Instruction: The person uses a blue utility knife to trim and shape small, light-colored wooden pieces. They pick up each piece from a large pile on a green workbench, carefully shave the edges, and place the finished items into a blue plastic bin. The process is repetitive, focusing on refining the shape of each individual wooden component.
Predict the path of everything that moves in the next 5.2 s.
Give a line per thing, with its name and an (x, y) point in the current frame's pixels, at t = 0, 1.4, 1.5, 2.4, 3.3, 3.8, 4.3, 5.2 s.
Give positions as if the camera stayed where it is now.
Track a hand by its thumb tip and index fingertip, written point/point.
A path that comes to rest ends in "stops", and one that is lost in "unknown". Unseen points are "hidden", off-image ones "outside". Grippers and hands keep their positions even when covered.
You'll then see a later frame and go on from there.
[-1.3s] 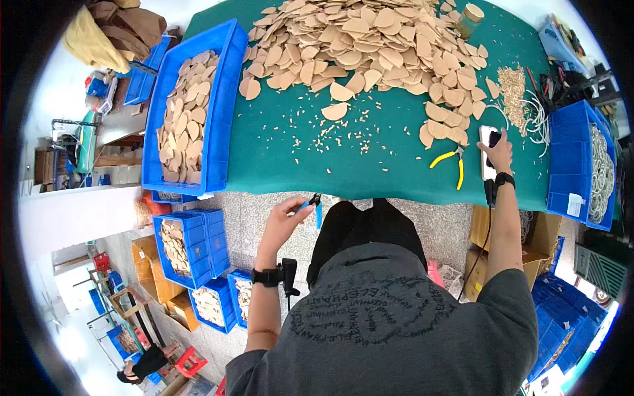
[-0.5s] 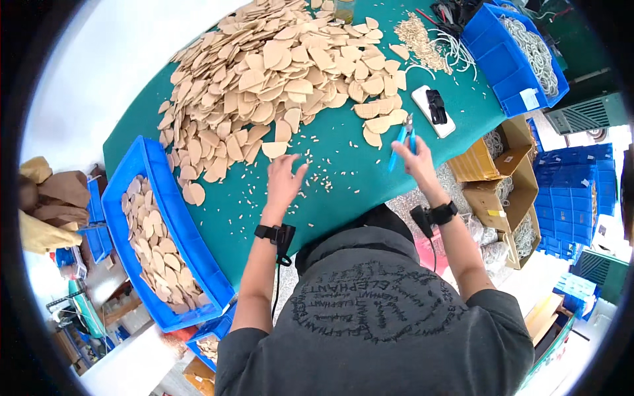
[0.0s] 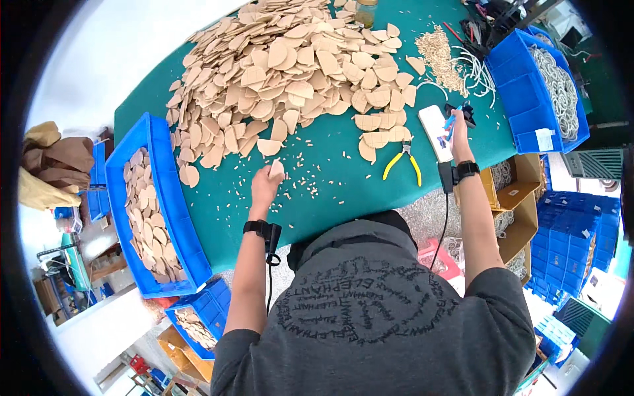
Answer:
blue-handled cutters: (449, 128) (332, 169) (331, 169) (331, 172) (337, 163) (340, 164) (313, 178) (246, 202)
semicircular wooden piece: (276, 169) (285, 188) (284, 188) (286, 190) (284, 194) (260, 230) (222, 272) hidden
left hand: (284, 176)/(274, 166) (297, 170)/(300, 163) (298, 170)/(300, 164) (300, 174)/(301, 166) (293, 173)/(301, 169) (263, 190)/(274, 212) (210, 248)/(230, 256) (135, 240)/(125, 235)
right hand: (451, 110)/(447, 116) (331, 184)/(325, 171) (331, 184)/(325, 171) (330, 187)/(326, 178) (336, 175)/(325, 170) (339, 172)/(328, 168) (315, 188)/(305, 184) (245, 214)/(243, 205)

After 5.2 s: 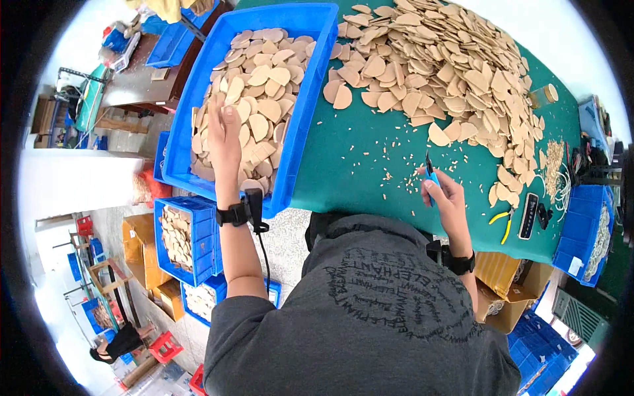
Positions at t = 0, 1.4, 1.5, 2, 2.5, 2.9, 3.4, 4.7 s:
blue-handled cutters: (431, 173) (483, 183) (483, 181) (465, 180) (466, 184) (468, 182) stops
semicircular wooden piece: hidden (379, 133) (379, 131) (423, 141) (448, 168) (447, 163) (446, 160) (444, 159)
left hand: (236, 109)/(221, 94) (383, 149)/(374, 125) (387, 143)/(376, 124) (431, 148)/(426, 132) (462, 167)/(459, 152) stops
right hand: (425, 183)/(419, 172) (479, 188)/(473, 178) (479, 187)/(474, 176) (463, 189)/(456, 174) (462, 194)/(459, 175) (464, 193)/(457, 176) (464, 187)/(457, 172) (466, 188)/(456, 173)

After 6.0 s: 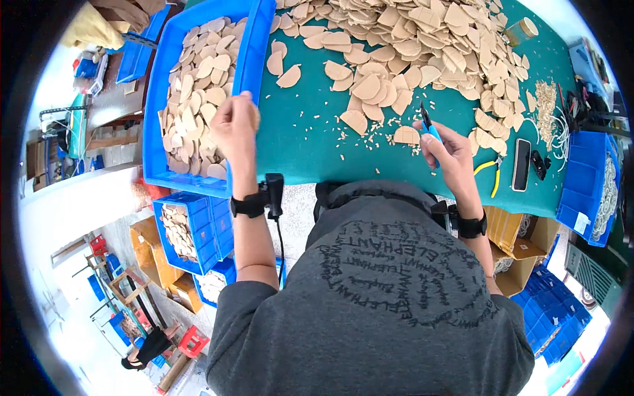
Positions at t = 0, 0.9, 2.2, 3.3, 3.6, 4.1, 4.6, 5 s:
blue-handled cutters: (429, 126) (414, 136) (415, 131) (417, 131) (430, 116) (451, 105) (401, 119) (390, 107)
semicircular wooden piece: (354, 122) (374, 120) (378, 122) (376, 123) (377, 130) (377, 156) (252, 142) hidden
left hand: (244, 94)/(251, 108) (380, 105)/(383, 110) (389, 113)/(384, 107) (382, 113)/(381, 108) (383, 115)/(385, 113) (395, 144)/(376, 155) (252, 121)/(251, 147) (184, 110)/(190, 122)
right hand: (422, 136)/(413, 126) (409, 145)/(407, 132) (409, 142)/(405, 129) (408, 142)/(405, 130) (406, 132)/(410, 113) (427, 109)/(434, 100) (387, 129)/(395, 114) (377, 116)/(384, 102)

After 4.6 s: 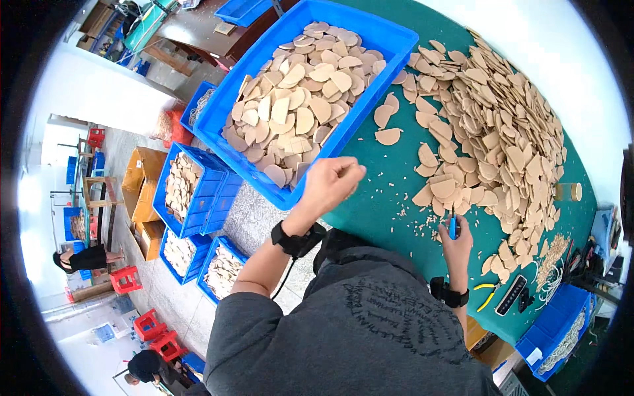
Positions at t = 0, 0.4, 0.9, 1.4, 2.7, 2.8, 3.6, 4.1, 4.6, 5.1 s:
blue-handled cutters: (454, 226) (450, 211) (455, 210) (451, 206) (449, 203) (448, 203) (449, 214) (449, 206) (446, 210) (447, 215)
semicircular wooden piece: hidden hidden (304, 73) (325, 75) (325, 68) (324, 68) hidden hidden hidden hidden
semicircular wooden piece: hidden hidden hidden hidden hidden hidden (347, 42) (341, 40) (327, 42) (301, 47)
left hand: (361, 166)/(346, 187) (288, 98)/(283, 111) (305, 76)/(298, 66) (322, 72)/(325, 55) (315, 61)/(313, 54) (315, 61)/(313, 53) (349, 36)/(349, 41) (328, 26)/(347, 31) (332, 57)/(339, 23) (311, 46)/(304, 34)
right hand: (440, 228)/(451, 218) (437, 212)/(447, 203) (444, 209)/(453, 204) (440, 206)/(450, 198) (438, 203)/(447, 197) (438, 203)/(447, 197) (440, 211)/(450, 205) (437, 205)/(448, 197) (434, 209)/(446, 202) (435, 215)/(448, 208)

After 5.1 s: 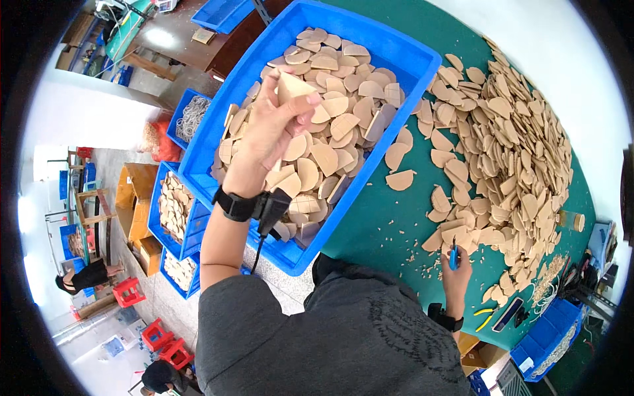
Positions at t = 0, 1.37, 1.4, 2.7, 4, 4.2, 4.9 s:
blue-handled cutters: (454, 256) (453, 257) (453, 258) (450, 267) (441, 297) (439, 297) (436, 294)
semicircular wooden piece: hidden (388, 129) (387, 133) (350, 226) (413, 281) stops
left hand: (313, 98)/(300, 70) (370, 124)/(388, 98) (370, 130)/(390, 103) (300, 170)/(383, 232) (417, 279)/(419, 266) stops
right hand: (443, 257)/(455, 248) (443, 257)/(455, 248) (443, 258)/(455, 249) (439, 266)/(452, 257) (420, 304)/(442, 280) stops

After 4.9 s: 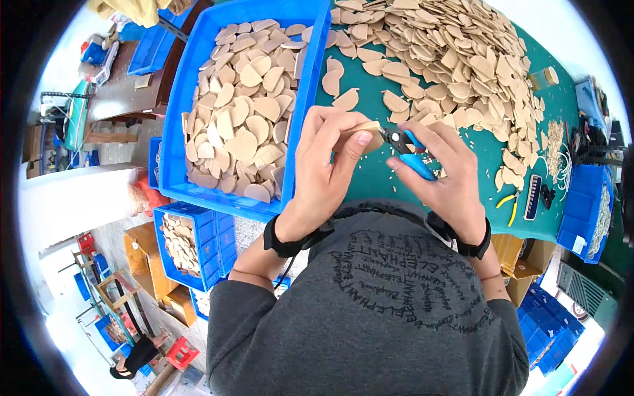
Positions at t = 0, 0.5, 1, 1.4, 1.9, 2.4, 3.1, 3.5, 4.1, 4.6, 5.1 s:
blue-handled cutters: (406, 149) (403, 150) (402, 149) (401, 148) (421, 139) (439, 141) (443, 139) (446, 134) (441, 127) (447, 98) (490, 133)
semicircular wooden piece: (367, 136) (364, 135) (363, 133) (362, 133) (359, 133) (308, 134) hidden hidden hidden hidden hidden
semicircular wooden piece: hidden hidden hidden hidden hidden hidden hidden hidden (296, 24) (373, 87) (412, 135)
left hand: (366, 134)/(365, 121) (363, 136)/(362, 122) (362, 134)/(361, 123) (362, 136)/(360, 122) (351, 120)/(358, 121) (311, 111)/(313, 129) (272, 50)/(264, 47) (299, 36)/(300, 24) (301, 25)/(295, 30) (377, 84)/(369, 51) (402, 153)/(401, 103)
right hand: (395, 166)/(404, 128) (391, 164)/(403, 128) (391, 164)/(400, 125) (391, 161)/(399, 125) (396, 146)/(405, 119) (419, 145)/(426, 128) (426, 139)/(433, 128) (430, 134)/(437, 124) (425, 130)/(434, 117) (416, 108)/(427, 95) (438, 138)/(462, 117)

